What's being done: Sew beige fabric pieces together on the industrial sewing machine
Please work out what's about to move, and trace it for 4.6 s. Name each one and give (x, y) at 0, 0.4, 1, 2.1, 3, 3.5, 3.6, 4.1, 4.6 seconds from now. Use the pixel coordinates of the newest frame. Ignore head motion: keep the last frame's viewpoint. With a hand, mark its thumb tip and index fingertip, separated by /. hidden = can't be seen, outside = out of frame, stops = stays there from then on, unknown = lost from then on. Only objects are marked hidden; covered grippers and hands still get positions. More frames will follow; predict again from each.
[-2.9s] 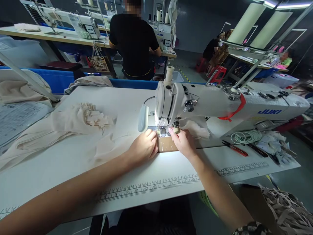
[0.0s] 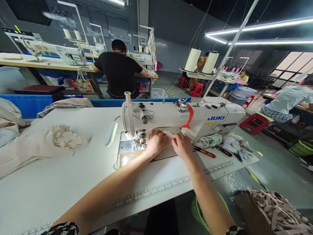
small white mesh fabric piece: (168, 140) (167, 142) (154, 149) (141, 146) (137, 150) stops
beige fabric piece: hidden hidden hidden (34, 151) (75, 194) (82, 191) (83, 191) (85, 190) (83, 188)
left hand: (164, 136)/(165, 136) (164, 139)/(164, 137) (149, 146)/(146, 152) (57, 150)/(60, 148) (125, 153)/(123, 156) (129, 153)/(128, 154) (130, 153)/(128, 154) (129, 153)/(128, 154) (125, 162)/(131, 161)
right hand: (173, 139)/(172, 140) (172, 140)/(172, 141) (173, 142)/(172, 143) (171, 140)/(169, 139) (131, 160)/(133, 159) (136, 159)/(135, 158) (137, 158)/(136, 159) (136, 159)/(133, 155) (135, 159)/(134, 158)

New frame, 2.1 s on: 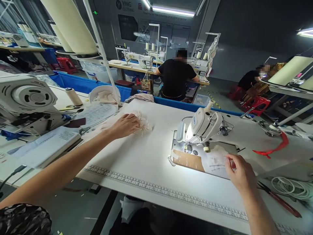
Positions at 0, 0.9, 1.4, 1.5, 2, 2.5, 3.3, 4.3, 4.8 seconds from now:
small white mesh fabric piece: (190, 149) (185, 152) (185, 152) (186, 152) (185, 152) (186, 154) (190, 150) (191, 150) (183, 148)
beige fabric piece: (128, 124) (146, 165) (145, 165) (146, 165) (147, 165) (149, 164) (152, 161) (153, 156) (149, 158)
left hand: (137, 128)/(138, 128) (182, 151)/(178, 153) (181, 152)/(178, 152) (181, 152)/(178, 152) (181, 152)/(179, 152) (180, 159)/(183, 161) (183, 155)/(183, 150) (183, 155)/(182, 151) (173, 143)/(170, 146)
right hand: (229, 158)/(226, 156) (184, 160)/(183, 159) (189, 161)/(186, 159) (190, 161)/(187, 161) (188, 160)/(185, 156) (187, 161)/(184, 158) (195, 155)/(191, 150) (197, 148)/(197, 155) (188, 156)/(186, 157)

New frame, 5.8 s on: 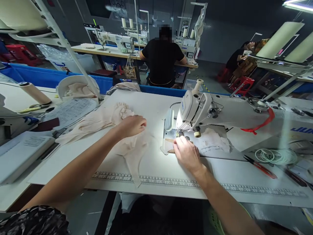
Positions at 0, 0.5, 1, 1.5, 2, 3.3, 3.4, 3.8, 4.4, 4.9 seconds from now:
small white mesh fabric piece: (168, 145) (172, 147) (170, 145) (177, 143) (178, 142) (177, 142) (177, 142) (182, 138) stops
beige fabric piece: (133, 150) (135, 147) (123, 156) (143, 142) (141, 141) (145, 136) (144, 136) (143, 138) stops
left hand: (143, 128)/(144, 129) (122, 190)/(138, 179) (140, 145)/(138, 153) (173, 140)/(170, 142) (173, 141)/(170, 141) (167, 147)/(176, 147) (167, 147)/(175, 146) (175, 147)/(172, 146) stops
right hand: (176, 143)/(174, 146) (184, 155)/(179, 150) (176, 151)/(174, 147) (178, 149)/(175, 147) (179, 149)/(177, 149) (178, 149)/(176, 149) (179, 148)/(176, 147) (188, 143)/(183, 141) (188, 143)/(184, 141) (190, 133)/(190, 140)

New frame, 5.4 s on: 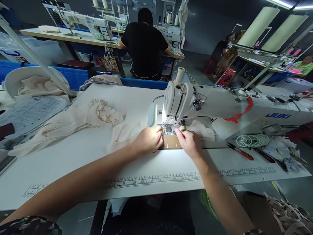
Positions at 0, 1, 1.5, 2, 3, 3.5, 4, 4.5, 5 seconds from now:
small white mesh fabric piece: (169, 131) (152, 201) hidden hidden hidden hidden hidden hidden hidden
beige fabric piece: (127, 136) (103, 220) hidden hidden hidden hidden hidden hidden hidden
small white mesh fabric piece: hidden hidden hidden (191, 133) (178, 139) (163, 138) stops
left hand: (161, 134)/(160, 135) (104, 209)/(95, 217) unknown
right hand: (177, 130)/(176, 135) (155, 194)/(154, 196) (180, 189)/(174, 189) (202, 130)/(201, 128) (204, 131)/(204, 126) (202, 128)/(196, 128) (207, 136)/(201, 134) (202, 133)/(202, 134) (212, 145)/(201, 139)

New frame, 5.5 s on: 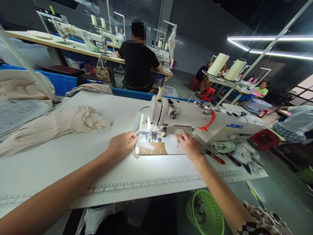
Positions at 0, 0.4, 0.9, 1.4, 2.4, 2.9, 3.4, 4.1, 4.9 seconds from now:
small white mesh fabric piece: (145, 143) (146, 143) (146, 143) (146, 142) (151, 142) (151, 141) (152, 142) (151, 143) (154, 138)
beige fabric piece: hidden hidden (64, 130) (84, 147) (116, 165) (116, 165) (117, 165) (119, 166) (117, 161)
left hand: (136, 139)/(134, 143) (132, 141)/(132, 141) (87, 131)/(91, 130) (111, 139)/(108, 143) (147, 142)/(143, 144) unknown
right hand: (182, 141)/(178, 137) (184, 145)/(179, 138) (173, 147)/(168, 143) (156, 154)/(151, 149) (153, 151)/(149, 146) (153, 151)/(150, 146) (153, 150)/(149, 145) (153, 148)/(149, 144) (158, 144)/(156, 143)

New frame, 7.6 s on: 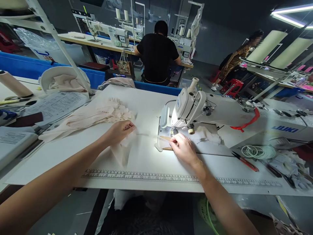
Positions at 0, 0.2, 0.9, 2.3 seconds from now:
left hand: (136, 127)/(133, 131) (136, 127)/(134, 131) (134, 129)/(132, 131) (120, 109)/(122, 105)
right hand: (173, 141)/(173, 145) (174, 141)/(173, 143) (182, 141)/(175, 139) (176, 144)/(171, 143)

